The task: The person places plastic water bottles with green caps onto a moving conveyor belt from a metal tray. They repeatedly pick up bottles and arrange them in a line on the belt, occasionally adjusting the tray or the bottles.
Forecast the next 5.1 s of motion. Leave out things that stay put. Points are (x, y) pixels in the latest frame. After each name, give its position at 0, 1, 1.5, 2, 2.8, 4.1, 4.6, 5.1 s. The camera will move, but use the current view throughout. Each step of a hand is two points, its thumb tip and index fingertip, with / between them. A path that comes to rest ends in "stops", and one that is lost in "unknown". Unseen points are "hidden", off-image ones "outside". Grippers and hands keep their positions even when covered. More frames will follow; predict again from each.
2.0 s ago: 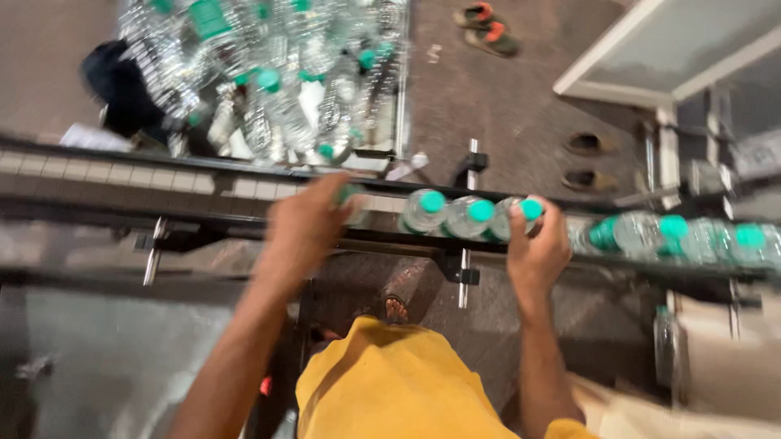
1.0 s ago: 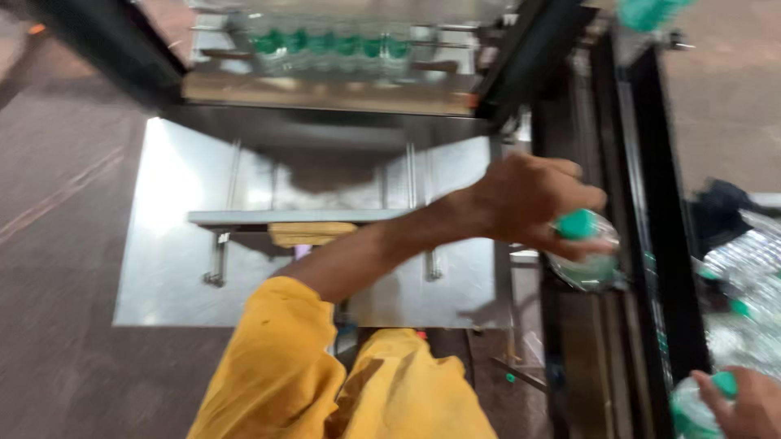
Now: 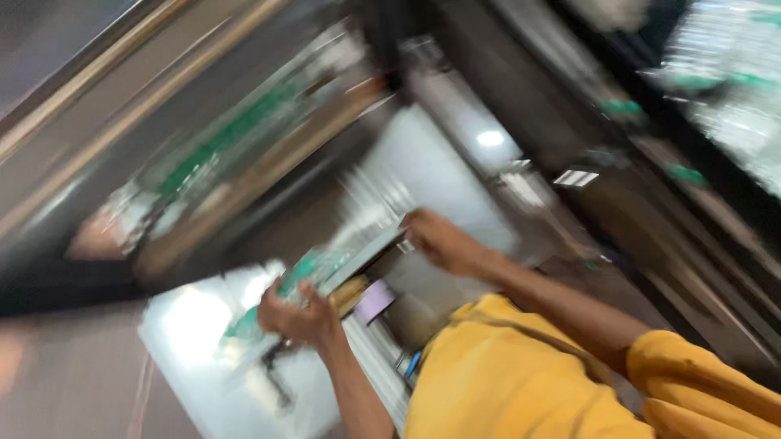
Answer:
pair of green-capped water bottles: hidden outside (621, 356) (248, 369) hidden hidden outside outside
pair of green-capped water bottles: hidden outside outside (347, 268) hidden hidden hidden outside
pair of green-capped water bottles: hidden hidden hidden hidden hidden (683, 398) (283, 423) outside
pair of green-capped water bottles: hidden hidden hidden hidden hidden outside (665, 390) (239, 438)
left hand: (303, 280)/(277, 279) outside (578, 285)/(521, 264) (249, 369)/(232, 376) (323, 201)/(314, 196) outside/(678, 401) (299, 437)/outside outside
right hand: (406, 237)/(410, 239) outside outside (363, 265)/(358, 237) (603, 315)/(608, 313) outside (624, 376)/(603, 349) outside/(227, 426)

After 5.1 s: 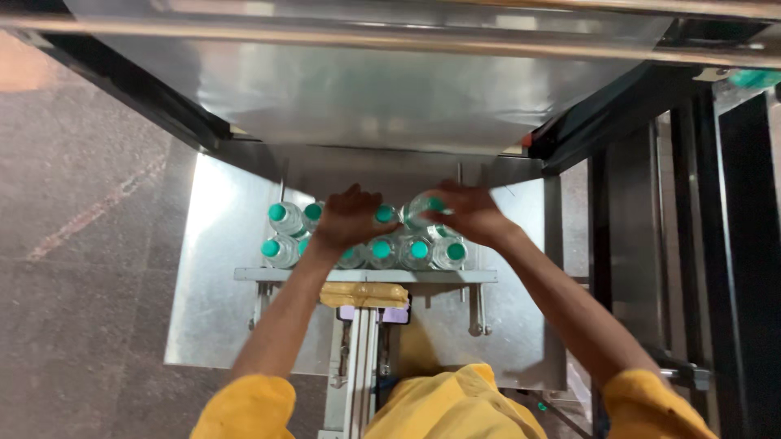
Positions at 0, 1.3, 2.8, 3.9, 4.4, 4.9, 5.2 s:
pair of green-capped water bottles: (369, 217) hidden (338, 280) stops
pair of green-capped water bottles: (432, 212) hidden (411, 282) stops
pair of green-capped water bottles: hidden outside (235, 257) hidden hidden hidden hidden
pair of green-capped water bottles: hidden outside (339, 251) hidden hidden hidden hidden
left hand: (399, 226)/(373, 209) outside (259, 266)/(239, 246) unknown
right hand: (428, 216)/(431, 196) outside (350, 273)/(363, 244) outside outside outside outside

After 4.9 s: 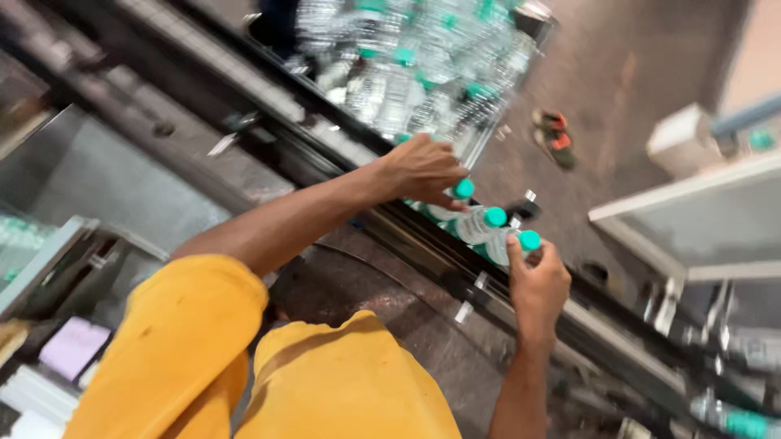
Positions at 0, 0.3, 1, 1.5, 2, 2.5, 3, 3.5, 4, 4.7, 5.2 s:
pair of green-capped water bottles: (442, 198) (422, 164) outside outside hidden hidden hidden hidden outside stops
pair of green-capped water bottles: (500, 237) (480, 220) (84, 128) hidden hidden hidden hidden hidden outside stops
pair of green-capped water bottles: hidden hidden hidden hidden hidden (458, 359) (396, 294) (357, 218) outside outside outside
pair of green-capped water bottles: hidden hidden hidden hidden hidden outside (433, 342) (401, 292) (106, 146) outside outside
left hand: (462, 212)/(431, 180) (456, 183)/(420, 144) outside outside (171, 145)/(169, 94) (234, 278)/(287, 205) (370, 333)/(392, 288) (304, 293)/(279, 239) outside outside outside
right hand: (510, 236)/(533, 238) (477, 216)/(490, 194) (89, 115)/(105, 95) (54, 178)/(50, 146) (448, 365)/(452, 358) outside (454, 334)/(466, 344) (392, 286)/(407, 266) (99, 170)/(92, 129) outside (218, 263)/(206, 291)

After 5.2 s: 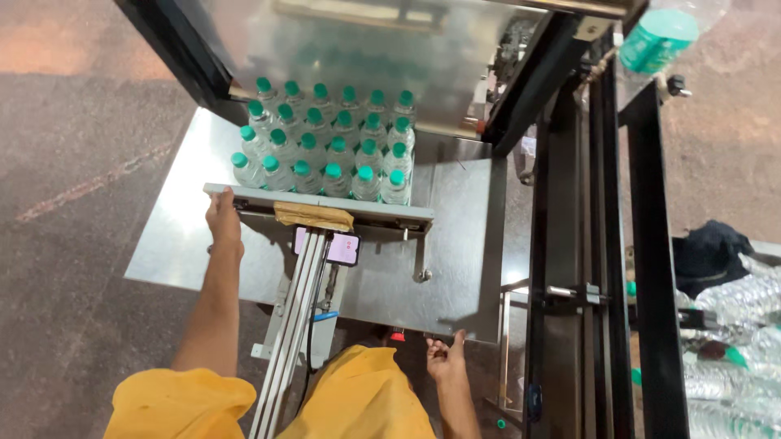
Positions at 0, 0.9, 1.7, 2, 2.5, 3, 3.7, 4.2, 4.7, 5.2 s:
grey metal pusher plate: (317, 204) (321, 125) hidden hidden hidden (216, 261) stops
pair of green-capped water bottles: hidden hidden hidden outside outside (431, 438) (142, 228) (140, 195) stops
pair of green-capped water bottles: hidden hidden hidden outside outside outside (195, 242) (212, 208) stops
left hand: (223, 189)/(224, 187) (233, 114)/(234, 103) (508, 427)/(521, 431) outside outside (429, 407)/(404, 363) (176, 241)/(161, 230) (296, 282)/(297, 260) outside outside
right hand: (466, 319)/(435, 327) (455, 347)/(428, 351) outside outside outside outside (183, 250)/(194, 223) (362, 329)/(375, 319) outside outside

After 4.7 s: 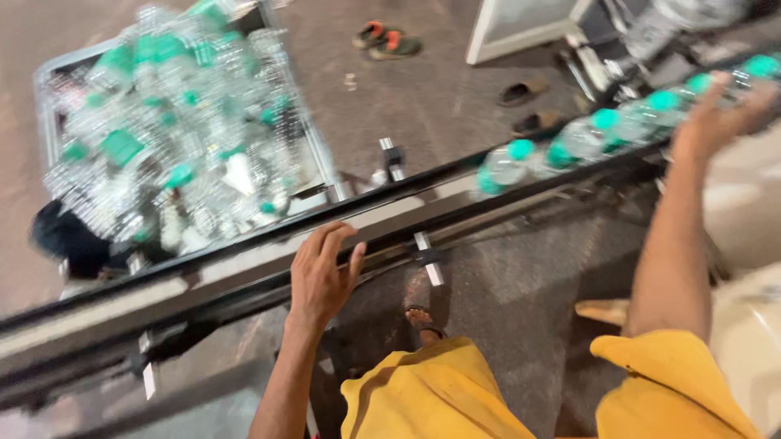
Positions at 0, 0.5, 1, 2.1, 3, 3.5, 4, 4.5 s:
pair of green-capped water bottles: (543, 152) (448, 165) (418, 211) outside hidden hidden hidden outside
pair of green-capped water bottles: (669, 107) (518, 138) (457, 174) outside hidden hidden outside outside
pair of green-capped water bottles: hidden hidden hidden hidden (615, 163) (562, 198) (491, 232) outside
pair of green-capped water bottles: hidden hidden hidden hidden (752, 114) (673, 158) (579, 202) outside
left hand: (362, 244)/(351, 230) (455, 188)/(433, 146) (435, 187)/(393, 203) outside (372, 309)/(359, 309) (638, 213)/(609, 163) (617, 263)/(545, 280) outside
right hand: (724, 76)/(767, 70) (520, 116)/(540, 111) (468, 170)/(451, 144) outside outside (690, 137)/(689, 138) (577, 203)/(559, 180) outside

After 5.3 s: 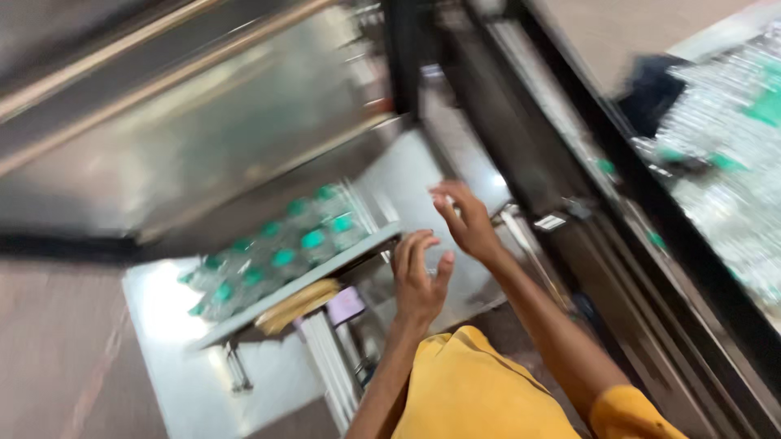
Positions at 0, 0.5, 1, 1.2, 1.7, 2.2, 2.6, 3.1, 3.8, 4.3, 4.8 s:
pair of green-capped water bottles: hidden outside outside outside (740, 363) (528, 204) (228, 304) (235, 317) hidden hidden hidden
pair of green-capped water bottles: hidden hidden outside outside outside (767, 286) (362, 160) (261, 271) hidden hidden hidden
left hand: (446, 254)/(430, 241) (571, 199)/(558, 195) (613, 269)/(616, 259) (678, 307)/(690, 292) outside (538, 260)/(491, 220) (222, 295)/(206, 302) (229, 299)/(206, 313) (421, 274)/(420, 268) (521, 295)/(519, 284) (559, 385)/(568, 366)
right hand: (433, 198)/(428, 189) outside outside outside outside (730, 262)/(758, 259) (387, 174)/(387, 145) (256, 244)/(263, 237) (495, 302)/(486, 294) outside outside

